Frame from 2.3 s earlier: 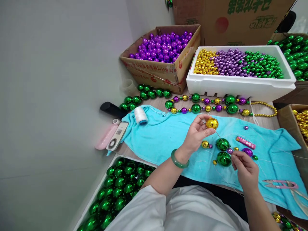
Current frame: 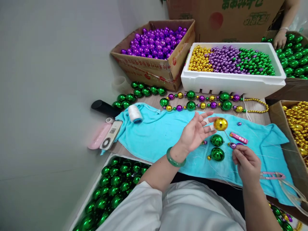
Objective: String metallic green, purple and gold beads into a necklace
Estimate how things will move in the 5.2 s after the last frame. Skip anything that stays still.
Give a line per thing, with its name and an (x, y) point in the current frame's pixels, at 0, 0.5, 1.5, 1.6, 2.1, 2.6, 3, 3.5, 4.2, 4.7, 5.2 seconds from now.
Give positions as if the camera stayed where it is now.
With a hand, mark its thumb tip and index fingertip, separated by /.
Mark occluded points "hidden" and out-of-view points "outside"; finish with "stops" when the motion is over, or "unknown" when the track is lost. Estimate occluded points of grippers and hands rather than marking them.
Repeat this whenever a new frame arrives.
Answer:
large gold bead: (220, 124) (232, 138) (249, 126) (250, 126) (243, 128) (194, 149) (201, 142) stops
long threaded needle with small purple bead: (231, 143) (235, 145) (245, 134) (245, 135) (240, 137) (201, 154) (195, 156) (195, 156) (195, 156) hidden hidden
white tape roll: (109, 120) (109, 120) (109, 120) (109, 120) (109, 120) (109, 120) (109, 120) (127, 124) (158, 132) (202, 152) (212, 159)
left hand: (198, 111)/(213, 114) (210, 121)/(212, 111) (225, 141)/(228, 132) (225, 142)/(228, 133) (229, 140)/(230, 135) (192, 142)/(193, 144) (156, 132)/(158, 132) (111, 122)/(112, 125) (154, 135)/(154, 134) (201, 162)/(201, 159) (208, 166)/(208, 160)
right hand: (234, 151)/(234, 149) (238, 151)/(237, 150) (241, 139)/(240, 140) (241, 140)/(240, 140) (236, 143)/(235, 144) (205, 157)/(203, 153) (199, 159)/(200, 153) (211, 147)/(197, 143) (221, 132)/(199, 128) (205, 162)/(204, 151) (211, 162)/(210, 158)

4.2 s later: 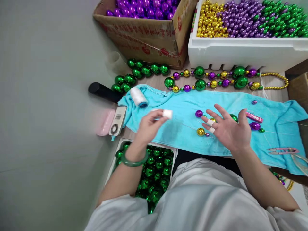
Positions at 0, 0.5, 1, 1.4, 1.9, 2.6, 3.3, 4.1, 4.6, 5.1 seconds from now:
white tape roll: (167, 114) (220, 131) (231, 138) (223, 133) (222, 135) (219, 133) (219, 128) (221, 131) (217, 129) (218, 134)
left hand: (166, 117)/(165, 116) (224, 140)/(223, 137) (231, 144)/(229, 139) (225, 135)/(221, 137) (222, 133)/(221, 135) (221, 138)/(219, 129) (225, 136)/(217, 128) (227, 138)/(219, 131) (224, 136)/(218, 130) (223, 140)/(216, 134)
right hand: (246, 108)/(216, 106) (228, 141)/(226, 130) (234, 141)/(230, 136) (228, 136)/(226, 139) (225, 138)/(223, 130) (223, 140)/(223, 130) (230, 134)/(226, 133) (230, 135)/(229, 137) (228, 133)/(224, 133) (227, 137)/(226, 137)

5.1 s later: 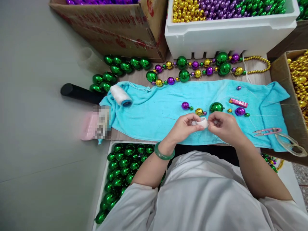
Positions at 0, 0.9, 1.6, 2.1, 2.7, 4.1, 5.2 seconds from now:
left hand: (206, 128)/(200, 124) (206, 130)/(200, 125) (206, 125)/(197, 128) (205, 116)/(203, 111) (214, 122)/(208, 114) (211, 126)/(212, 107) (209, 124)/(211, 106)
right hand: (210, 125)/(209, 126) (208, 120)/(211, 123) (206, 119)/(211, 121) (226, 103)/(212, 107) (209, 117)/(209, 117) (241, 104)/(212, 103) (216, 115)/(207, 107)

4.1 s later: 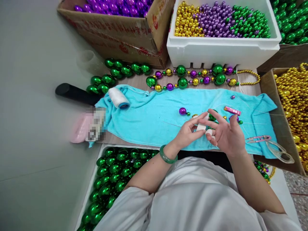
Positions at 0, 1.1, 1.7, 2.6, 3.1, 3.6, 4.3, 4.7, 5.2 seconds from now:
white tape roll: (201, 128) (203, 129) (201, 128) (203, 123) (203, 125) (202, 123) (203, 125) (212, 133) (213, 115)
left hand: (207, 132)/(208, 114) (206, 129)/(208, 113) (204, 120)/(206, 121) (209, 125)/(204, 112) (210, 128)/(206, 119) (206, 127)/(206, 124) (207, 123)/(207, 116) (211, 138)/(216, 131) (212, 115)/(215, 108)
right hand: (235, 112)/(208, 110) (212, 122)/(204, 114) (207, 124)/(201, 114) (207, 121)/(205, 109) (207, 120)/(207, 107) (210, 114)/(212, 101) (212, 110)/(214, 97) (218, 107)/(219, 95) (206, 123)/(203, 113)

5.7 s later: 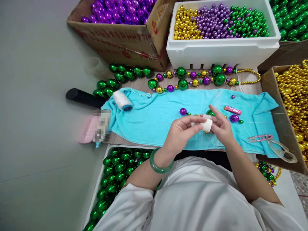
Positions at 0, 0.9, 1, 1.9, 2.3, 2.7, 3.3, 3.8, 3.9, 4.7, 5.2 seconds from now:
white tape roll: (207, 125) (206, 123) (206, 123) (210, 120) (211, 123) (214, 128) outside outside outside (297, 122) (289, 139)
pink thread snips: (260, 138) (260, 138) (260, 138) (260, 138) (260, 138) (260, 138) (260, 138) (277, 137) (280, 135) (258, 108) (266, 125)
left hand: (205, 126)/(206, 121) (207, 125)/(210, 116) (208, 126)/(209, 117) (210, 124)/(211, 113) (209, 128)/(210, 119) (212, 131)/(215, 125) (248, 131)/(248, 132) (265, 137)/(260, 138) (269, 135)/(265, 136) (265, 108)/(264, 109) (257, 125)/(266, 126)
right hand: (206, 123)/(208, 106) (216, 128)/(214, 101) (216, 128)/(214, 101) (207, 124)/(212, 101) (207, 130)/(207, 113) (208, 137)/(208, 122) outside outside outside (295, 125)/(290, 115) (273, 148)/(282, 131)

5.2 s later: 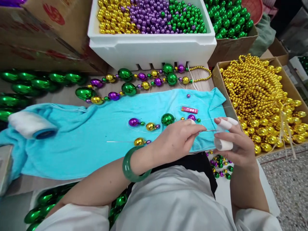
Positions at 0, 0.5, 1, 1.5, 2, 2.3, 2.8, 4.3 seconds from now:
white tape roll: (223, 142) (218, 148) (214, 149) (215, 149) (215, 148) (217, 149) (241, 135) (194, 124)
pink thread snips: (206, 130) (204, 132) (206, 135) (206, 134) (207, 133) (209, 133) (212, 129) (214, 136)
left hand: (196, 133)/(207, 131) (201, 136)/(205, 133) (205, 137)/(202, 140) (205, 138)/(201, 143) (206, 136)/(201, 143) (208, 136)/(206, 141) (213, 133)/(214, 128) (171, 130)/(176, 130)
right hand: (214, 153)/(215, 137) (209, 153)/(206, 142) (208, 152)/(203, 143) (210, 150)/(204, 143) (211, 149)/(205, 141) (211, 153)/(207, 143) (228, 140)/(231, 127) (207, 117)/(183, 124)

